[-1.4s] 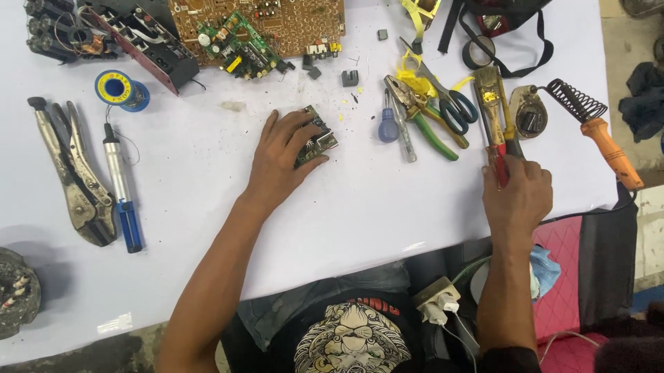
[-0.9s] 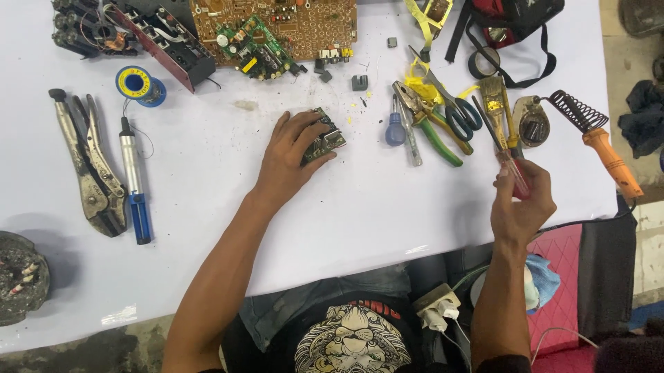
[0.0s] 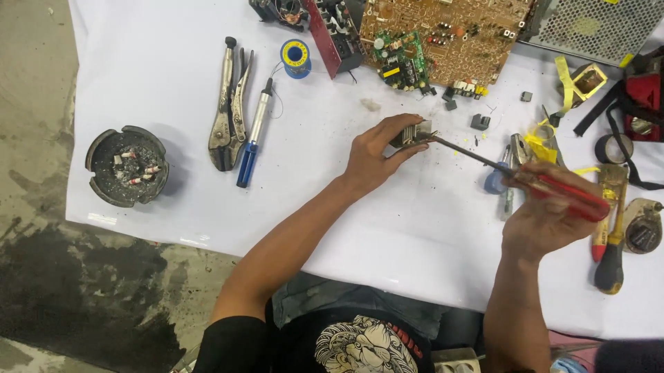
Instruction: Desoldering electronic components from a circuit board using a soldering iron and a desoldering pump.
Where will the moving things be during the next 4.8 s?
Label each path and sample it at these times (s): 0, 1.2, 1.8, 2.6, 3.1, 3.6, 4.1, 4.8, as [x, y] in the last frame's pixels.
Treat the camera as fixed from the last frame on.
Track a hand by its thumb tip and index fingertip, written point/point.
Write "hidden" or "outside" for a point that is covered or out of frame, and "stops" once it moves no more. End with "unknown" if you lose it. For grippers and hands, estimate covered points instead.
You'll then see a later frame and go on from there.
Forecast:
red-handled screwdriver: [516, 175] [493, 185] [487, 192] [477, 177] [471, 179] [464, 181] [473, 177] [468, 179]
right hand: [561, 200]/[561, 173] [521, 208]/[546, 200] [506, 220]/[514, 200] [490, 204]/[535, 199] [472, 202]/[529, 197] [469, 205]/[498, 204] [496, 196]/[524, 201] [503, 213]/[514, 216]

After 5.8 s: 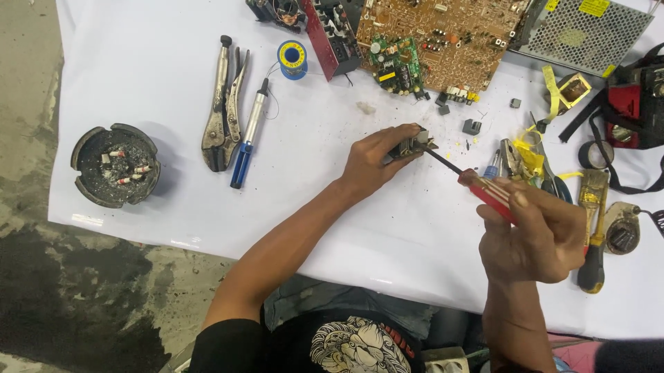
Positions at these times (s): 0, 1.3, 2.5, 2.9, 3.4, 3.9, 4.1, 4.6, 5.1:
small dark green circuit board: [410, 145] [411, 151] [434, 164] [437, 156] [429, 148] [410, 131] [408, 129] [410, 133] [426, 140]
red-handled screwdriver: [466, 177] [477, 176] [470, 204] [468, 203] [479, 199] [528, 182] [523, 184] [501, 154] [475, 125]
left hand: [418, 155]/[415, 132] [420, 157]/[418, 135] [437, 185]/[446, 170] [436, 183]/[411, 105] [417, 157]/[421, 125] [402, 147]/[393, 123] [399, 145]/[389, 122] [399, 146]/[391, 120] [414, 160]/[398, 121]
right hand: [489, 204]/[517, 200] [512, 198]/[559, 191] [454, 155]/[437, 180] [456, 156]/[455, 179] [449, 160]/[452, 157] [627, 201]/[542, 177] [587, 195]/[535, 178] [502, 177]/[512, 154] [447, 149]/[474, 128]

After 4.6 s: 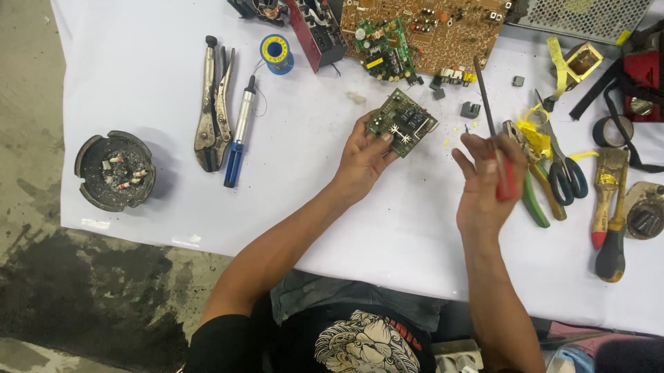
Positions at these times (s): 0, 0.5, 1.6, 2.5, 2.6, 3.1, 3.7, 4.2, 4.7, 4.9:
small dark green circuit board: [402, 122] [416, 129] [408, 134] [413, 137] [413, 138] [415, 139] [412, 135] [404, 129] [399, 123] [399, 123]
red-handled screwdriver: [495, 138] [467, 109] [515, 172] [511, 177] [511, 177] [513, 178] [507, 176] [492, 143] [489, 125] [483, 125]
left hand: [390, 136]/[382, 109] [405, 150]/[387, 110] [414, 152]/[412, 121] [416, 154]/[415, 124] [416, 154]/[415, 123] [417, 155]/[417, 125] [420, 152]/[414, 120] [413, 140]/[405, 110] [407, 132]/[399, 104] [407, 132]/[399, 104]
right hand: [496, 162]/[507, 138] [439, 136]/[466, 112] [549, 189]/[528, 166] [543, 188]/[518, 170] [542, 188]/[519, 170] [544, 187]/[523, 174] [522, 180]/[519, 168] [507, 144]/[608, 128] [544, 134]/[616, 90] [534, 121]/[605, 86]

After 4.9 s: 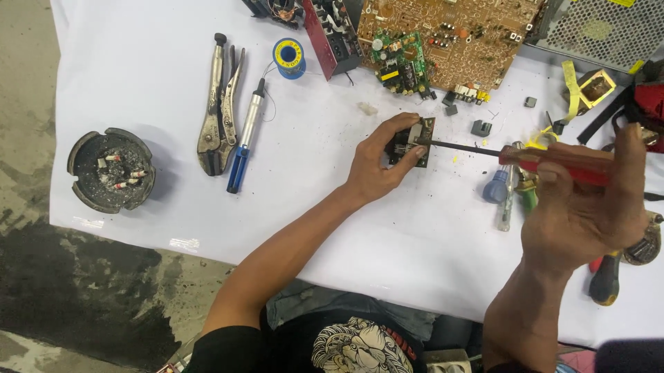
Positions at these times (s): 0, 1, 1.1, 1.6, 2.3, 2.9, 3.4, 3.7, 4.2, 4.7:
red-handled screwdriver: [504, 155] [504, 142] [505, 138] [502, 136] [505, 140] [505, 133] [498, 134] [496, 133] [505, 134] [505, 139]
right hand: [556, 156]/[637, 133] [584, 141]/[635, 111] [584, 138]/[637, 97] [585, 144]/[612, 101] [595, 138]/[616, 100] [605, 154]/[637, 89] [597, 135]/[662, 89] [583, 129]/[636, 84] [592, 140]/[631, 88] [579, 128]/[624, 102]

